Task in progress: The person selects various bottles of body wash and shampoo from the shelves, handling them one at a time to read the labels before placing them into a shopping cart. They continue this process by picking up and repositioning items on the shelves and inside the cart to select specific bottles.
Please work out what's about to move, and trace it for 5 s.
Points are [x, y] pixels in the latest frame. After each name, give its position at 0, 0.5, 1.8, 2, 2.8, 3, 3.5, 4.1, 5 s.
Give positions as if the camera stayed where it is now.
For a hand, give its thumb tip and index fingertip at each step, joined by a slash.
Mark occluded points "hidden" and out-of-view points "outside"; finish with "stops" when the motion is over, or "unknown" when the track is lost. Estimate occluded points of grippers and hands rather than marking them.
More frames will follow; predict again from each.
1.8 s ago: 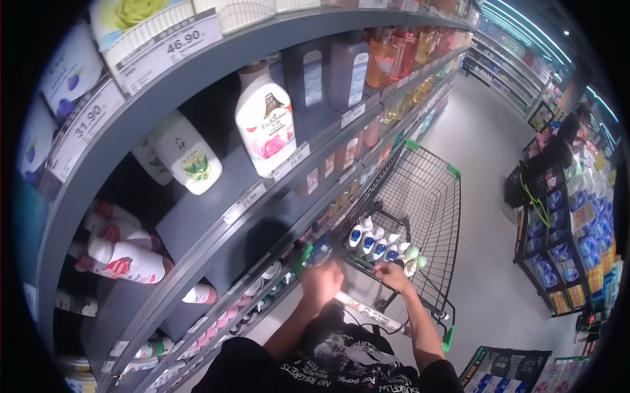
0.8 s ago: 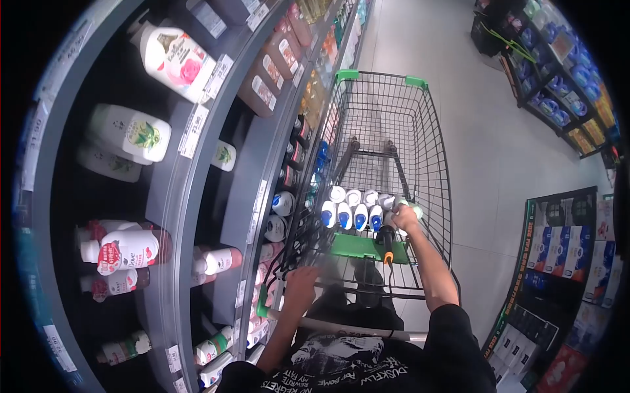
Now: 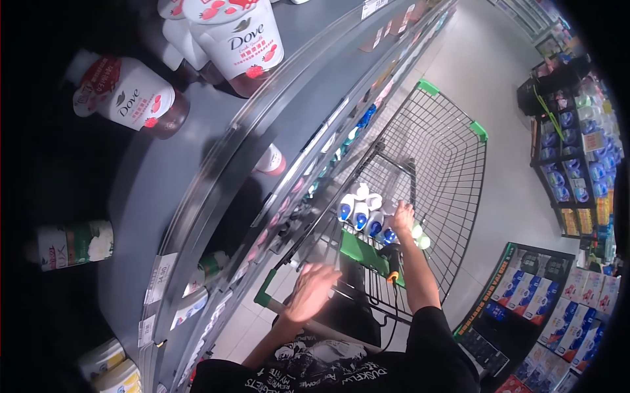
white and red Dove pump bottle: [396, 207] [385, 215] [346, 250] [336, 213] [163, 93] [162, 85] [155, 93] stops
white and red Dove pump bottle: [389, 189] [389, 189] [389, 189] [389, 189] [389, 189] [389, 189] [389, 189] [389, 189] [391, 208]
left hand: [324, 284]/[338, 273] [320, 291]/[334, 280] [306, 301]/[276, 271] [312, 291]/[316, 270] [315, 284]/[312, 267] [316, 289]/[313, 269] [313, 289]/[313, 270] [315, 281]/[315, 267] [351, 302]/[337, 249]
right hand: [391, 218]/[401, 202] [380, 212]/[387, 208] [295, 313]/[309, 273] [243, 332]/[271, 240] [125, 149]/[168, 51] [139, 138]/[172, 57] [400, 167]/[410, 161] [396, 217]/[406, 217] [390, 274]/[425, 219]

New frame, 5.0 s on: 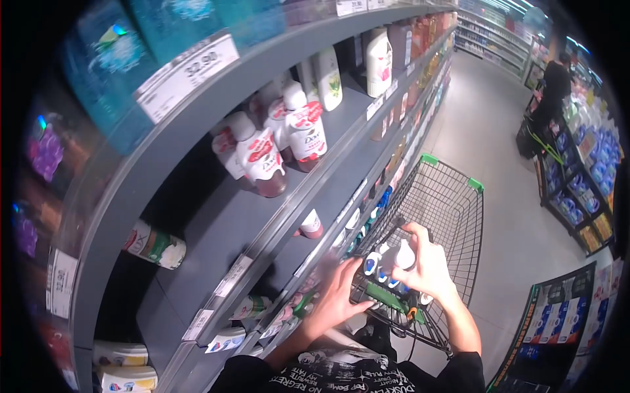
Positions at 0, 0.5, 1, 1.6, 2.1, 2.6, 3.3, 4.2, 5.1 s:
white and red Dove pump bottle: [260, 159] [260, 159] [260, 159] [260, 159] [260, 159] [260, 159] [257, 148] [245, 154] [245, 154]
white and red Dove pump bottle: [405, 257] [241, 236] [231, 192] [235, 181] [236, 181] [237, 186] [237, 186] [237, 186] [271, 154]
left hand: [372, 303]/[360, 259] [282, 244]/[240, 214] [258, 209]/[222, 191] [259, 200]/[222, 184] [255, 205]/[218, 184] [181, 155]/[191, 155] [217, 149]/[231, 145] [214, 178]/[214, 165] [286, 175]/[248, 150]
right hand: [394, 266]/[407, 225] [355, 283]/[368, 260] [332, 316]/[334, 303] [335, 318]/[334, 306] [335, 321]/[331, 308] [275, 191]/[284, 164] [261, 182]/[273, 168] [288, 217]/[288, 198] [346, 327]/[344, 320]

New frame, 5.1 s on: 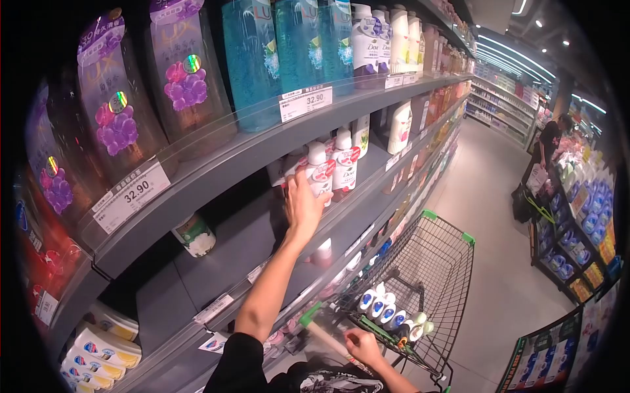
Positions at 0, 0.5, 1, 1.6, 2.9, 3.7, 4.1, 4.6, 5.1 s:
white and pink pump bottle: [389, 299] [389, 299] [389, 299] [389, 299] [375, 325] [379, 322] [345, 317] [306, 277] [300, 264]
left hand: [328, 195]/[304, 170] [328, 194]/[304, 171] [351, 330]/[356, 316] [343, 346]/[353, 334] [324, 375]/[338, 367] [317, 366]/[323, 351] [339, 330]/[343, 306] [319, 286]/[304, 267] [313, 270]/[296, 261]
right hand: [347, 340]/[345, 334] [350, 340]/[349, 332] [348, 343]/[348, 337] [396, 339]/[395, 334] [375, 328]/[375, 321] [384, 333]/[392, 320] [356, 326]/[359, 310] [331, 349]/[330, 337] [335, 351]/[333, 336]

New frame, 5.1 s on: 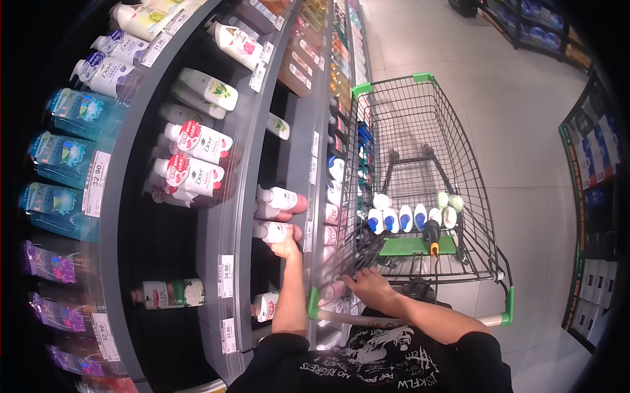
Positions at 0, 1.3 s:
left hand: [293, 225]/[276, 230] [336, 284]/[331, 276]
right hand: [360, 289]/[347, 276] [383, 208]/[376, 198]

